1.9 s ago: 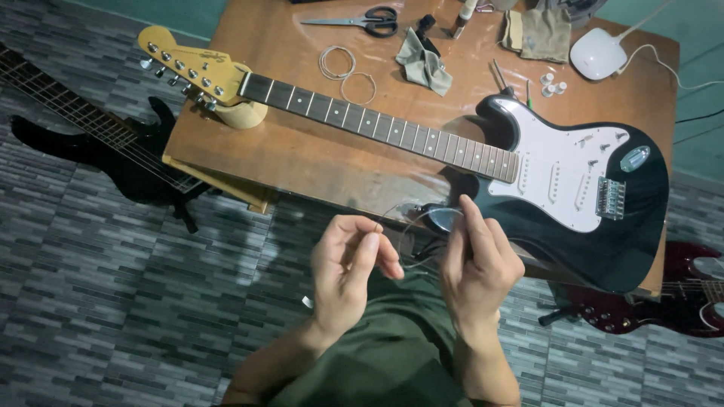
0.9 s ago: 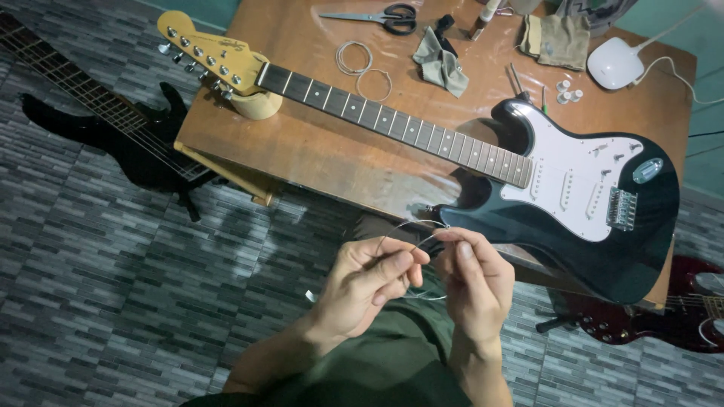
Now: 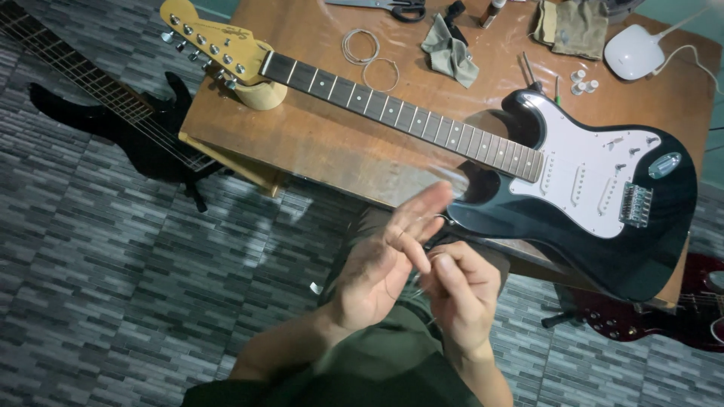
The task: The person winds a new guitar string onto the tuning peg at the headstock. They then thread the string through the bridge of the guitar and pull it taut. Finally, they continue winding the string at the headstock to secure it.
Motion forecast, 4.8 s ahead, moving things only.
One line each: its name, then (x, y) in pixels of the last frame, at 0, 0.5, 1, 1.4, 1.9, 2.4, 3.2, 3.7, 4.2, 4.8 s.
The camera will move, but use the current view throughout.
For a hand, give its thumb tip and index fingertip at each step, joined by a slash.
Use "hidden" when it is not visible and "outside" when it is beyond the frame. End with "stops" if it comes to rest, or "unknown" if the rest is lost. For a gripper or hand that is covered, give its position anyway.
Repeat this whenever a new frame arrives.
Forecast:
thin steel guitar string: (416, 254) (287, 208) (336, 226) (387, 234) (407, 245) (413, 248) (417, 245) (414, 235) (417, 247) (425, 255)
coiled thin guitar string: (432, 292) (403, 211) (378, 139) stops
left hand: (392, 249)/(425, 272) (244, 197)/(277, 160) (294, 197)/(348, 182) (343, 221)/(397, 206) (380, 230)/(389, 230) (394, 246)/(404, 240) (380, 228)/(398, 220) (384, 237)/(384, 204) (402, 239)/(409, 238) (407, 247)/(415, 252)
right hand: (444, 258)/(431, 268) (415, 213)/(402, 218) (400, 174)/(388, 183) (402, 231)/(402, 220) (451, 222)/(436, 228) (437, 248)/(439, 239) (478, 234)/(468, 215) (441, 237)/(450, 222) (438, 257)/(450, 244) (445, 254)/(441, 250)

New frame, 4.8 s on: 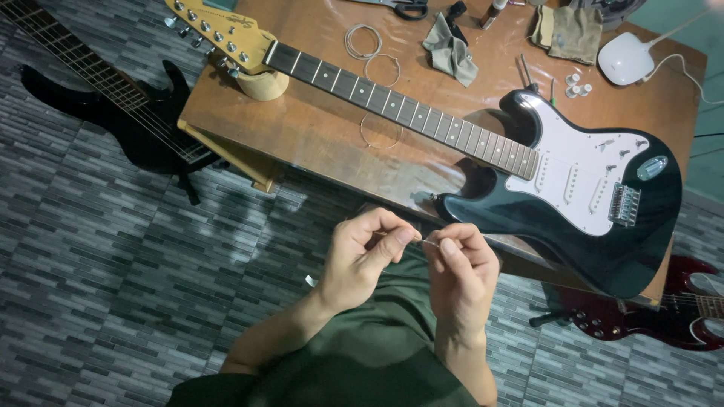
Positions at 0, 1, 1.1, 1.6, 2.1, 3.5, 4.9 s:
thin steel guitar string: (425, 242) (438, 252) (435, 252) (425, 249) (427, 258) (425, 259) (427, 248)
left hand: (409, 232)/(416, 239) (424, 253)/(426, 254) (420, 251)/(423, 252) (411, 243)/(416, 245) (415, 255)/(417, 253) (417, 261)/(415, 262) (421, 248)/(418, 242)
right hand: (445, 242)/(440, 238) (450, 258)/(450, 255) (448, 261)/(446, 258) (439, 269)/(434, 267) (434, 269)/(435, 266) (438, 260)/(434, 266) (436, 252)/(438, 252)

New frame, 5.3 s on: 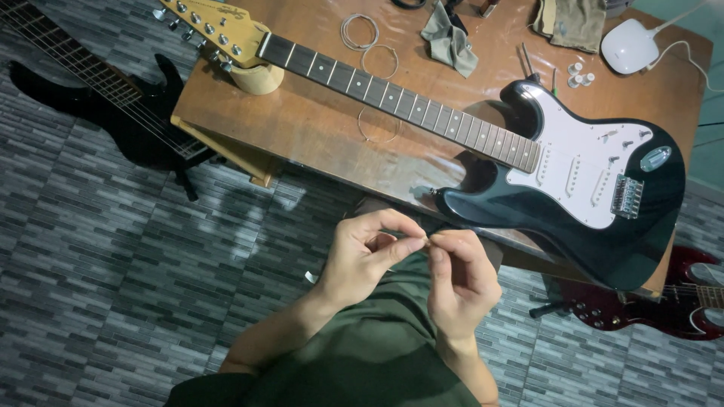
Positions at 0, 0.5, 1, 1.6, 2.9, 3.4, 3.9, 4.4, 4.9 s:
thin steel guitar string: (428, 240) (434, 243) (421, 239) (415, 237) (409, 235) (422, 227) (404, 238) (418, 222) (416, 228)
left hand: (421, 242)/(422, 237) (424, 243)/(425, 240) (411, 232)/(416, 226) (405, 227)/(405, 217) (390, 224)/(403, 225) (401, 206)/(417, 204) (390, 214)/(386, 234) (395, 192)/(402, 193) (389, 192)/(399, 189)
right hand: (435, 248)/(434, 243) (455, 238)/(454, 233) (440, 235)/(420, 238) (434, 246)/(425, 248) (450, 230)/(440, 236) (453, 234)/(441, 229) (431, 237)/(418, 231) (471, 214)/(461, 204) (472, 210)/(465, 201)

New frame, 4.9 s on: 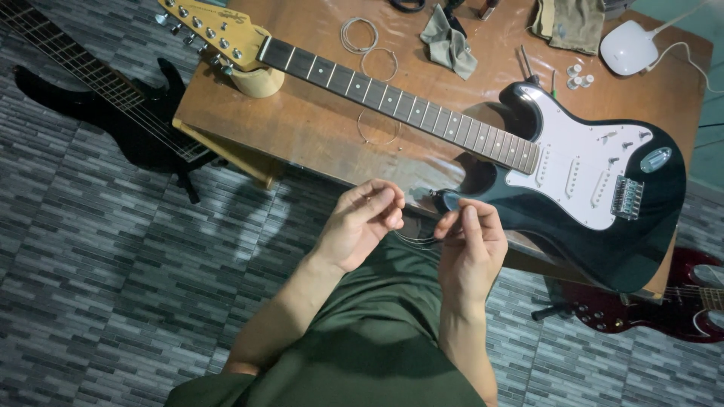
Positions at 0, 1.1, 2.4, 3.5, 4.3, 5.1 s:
thin steel guitar string: (416, 228) (419, 211) (432, 236) (427, 236) (423, 238) (410, 225)
left hand: (389, 192)/(399, 189) (276, 173)/(283, 166) (415, 248)/(418, 240) (418, 230)/(416, 216) (416, 231)/(408, 238) (386, 212)/(390, 221)
right hand: (472, 210)/(465, 201) (584, 237)/(575, 238) (455, 242)/(448, 241) (438, 245)/(433, 242) (436, 247)/(431, 239) (445, 228)/(445, 222)

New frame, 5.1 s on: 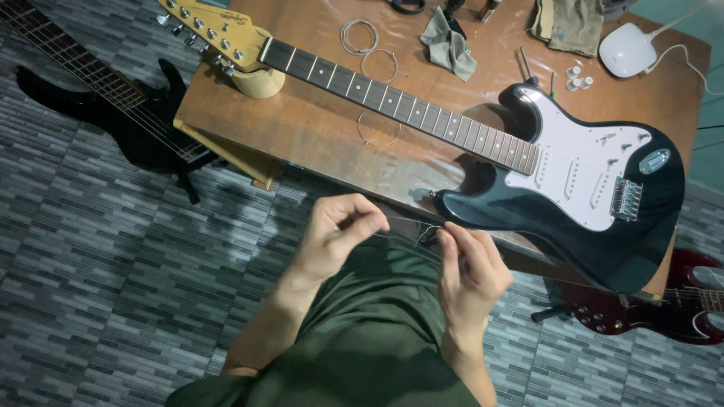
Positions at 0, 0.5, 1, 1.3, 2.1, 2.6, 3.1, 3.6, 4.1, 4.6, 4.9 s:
thin steel guitar string: (412, 226) (434, 231) (432, 280) (428, 256) (527, 237) (617, 227) (646, 200) (668, 188) (652, 182) (652, 178) (651, 176)
left hand: (387, 213)/(392, 222) (360, 219)/(362, 223) (419, 272)/(421, 271) (406, 253)/(406, 255) (523, 233)/(522, 234) (623, 223)/(634, 217) (650, 198)/(649, 197) (630, 189)/(634, 187) (605, 189)/(607, 187) (599, 187)/(601, 185) (611, 173)/(614, 169)
right hand: (446, 229)/(446, 223) (508, 251)/(513, 246) (450, 291)/(460, 250) (453, 264)/(449, 270) (532, 241)/(529, 235) (609, 235)/(608, 234) (642, 207)/(643, 204) (667, 206)/(665, 206) (650, 203)/(649, 202) (652, 199)/(648, 199) (648, 195)/(646, 192)

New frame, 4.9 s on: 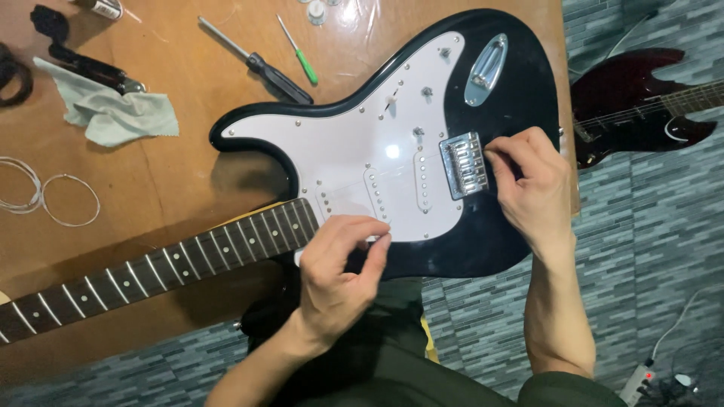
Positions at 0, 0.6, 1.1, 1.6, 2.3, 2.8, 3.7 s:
thin steel guitar string: (466, 157) (464, 149) (474, 140) (477, 140) (477, 144) (480, 143) (477, 151)
left hand: (386, 237)/(386, 233) (351, 210)/(351, 204) (348, 186)/(349, 177) (354, 185)/(360, 177) (445, 142)/(457, 144) (458, 145)/(447, 156) (443, 193)/(438, 155)
right hand: (493, 149)/(489, 146) (511, 156)/(487, 142) (509, 146)/(501, 141) (508, 145)/(502, 141) (491, 147)/(489, 142) (492, 144)/(488, 140) (492, 152)/(486, 145)

